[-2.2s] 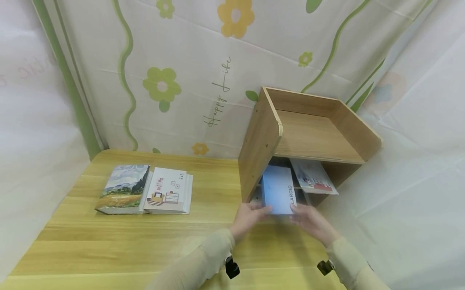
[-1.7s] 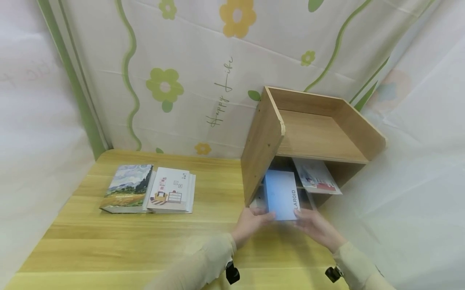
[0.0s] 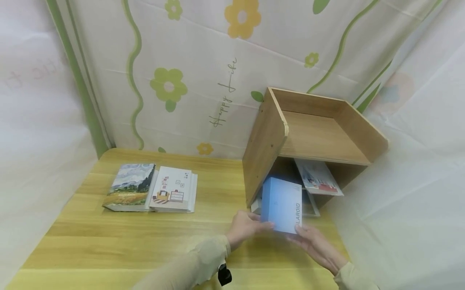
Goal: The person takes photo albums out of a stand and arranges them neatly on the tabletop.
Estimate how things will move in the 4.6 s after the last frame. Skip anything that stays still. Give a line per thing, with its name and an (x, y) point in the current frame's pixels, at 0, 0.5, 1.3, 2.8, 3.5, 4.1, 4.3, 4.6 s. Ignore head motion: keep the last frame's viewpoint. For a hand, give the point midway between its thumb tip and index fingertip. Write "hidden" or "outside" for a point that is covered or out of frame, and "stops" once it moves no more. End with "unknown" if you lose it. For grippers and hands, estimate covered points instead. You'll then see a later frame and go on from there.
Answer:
blue Polaroid photo album: (283, 205) (282, 205) (279, 213) (254, 211) (247, 210) (240, 210) (238, 210) (234, 208)
left hand: (271, 226) (271, 225) (266, 235) (240, 232) (230, 230) (222, 228) (219, 228) (216, 227)
right hand: (294, 229) (294, 228) (290, 237) (263, 234) (256, 233) (249, 232) (246, 233) (243, 230)

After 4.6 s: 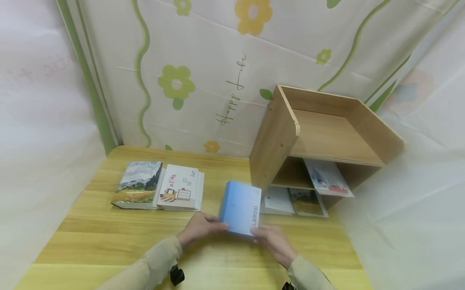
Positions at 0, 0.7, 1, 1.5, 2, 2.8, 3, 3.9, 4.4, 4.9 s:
blue Polaroid photo album: (241, 208) (232, 200) (229, 197) (226, 196) stops
left hand: (224, 227) (219, 221) (218, 216) (215, 210) stops
right hand: (251, 230) (242, 224) (238, 217) (234, 213) (238, 215) (238, 213) (237, 213) (241, 209) stops

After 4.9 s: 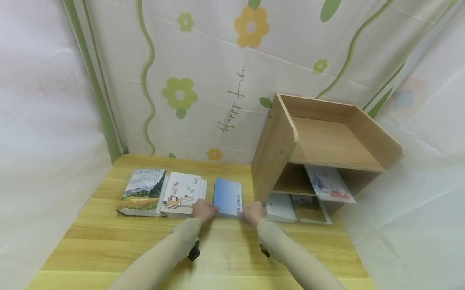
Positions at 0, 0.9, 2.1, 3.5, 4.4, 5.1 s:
left hand: (215, 213) (214, 213) (237, 211) (284, 212) (308, 199) (320, 195)
right hand: (241, 216) (241, 217) (274, 233) (327, 216) (352, 202) (354, 192)

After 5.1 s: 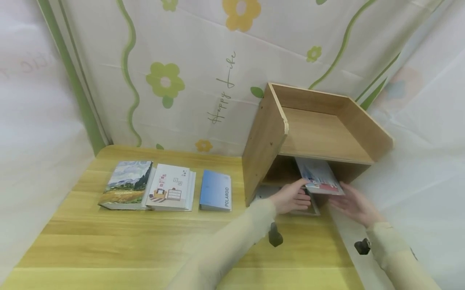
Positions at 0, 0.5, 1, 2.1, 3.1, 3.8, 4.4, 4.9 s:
right hand: (344, 186) (341, 187) (337, 188) (335, 186) (335, 187) (333, 191) (332, 194) (332, 195)

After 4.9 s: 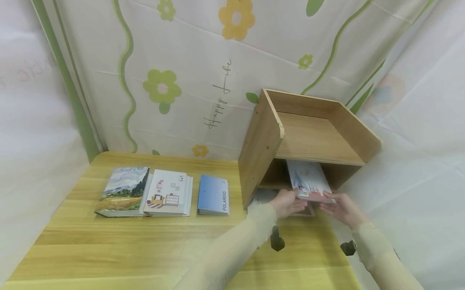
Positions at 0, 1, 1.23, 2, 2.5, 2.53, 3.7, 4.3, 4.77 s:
white album with blue and red illustration: (310, 180) (310, 181) (310, 182) (310, 183) (308, 183) (308, 183) (307, 188) (306, 191) (306, 192)
left hand: (302, 193) (302, 192) (303, 193) (304, 197) (303, 199) (303, 199) (303, 207) (301, 211) (299, 213)
right hand: (326, 196) (327, 196) (326, 197) (327, 201) (327, 201) (327, 201) (326, 210) (324, 213) (320, 213)

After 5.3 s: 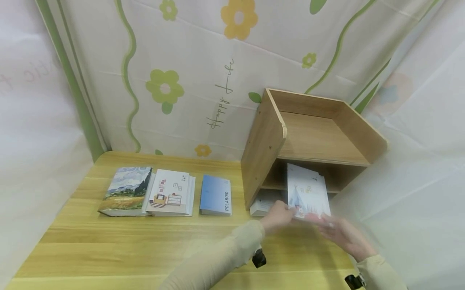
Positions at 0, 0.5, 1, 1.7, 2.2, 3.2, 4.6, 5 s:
white album with blue and red illustration: (307, 193) (306, 194) (305, 196) (303, 197) (301, 197) (299, 201) (290, 211) (285, 214)
left hand: (294, 216) (291, 217) (290, 217) (288, 218) (286, 218) (282, 222) (275, 229) (268, 232)

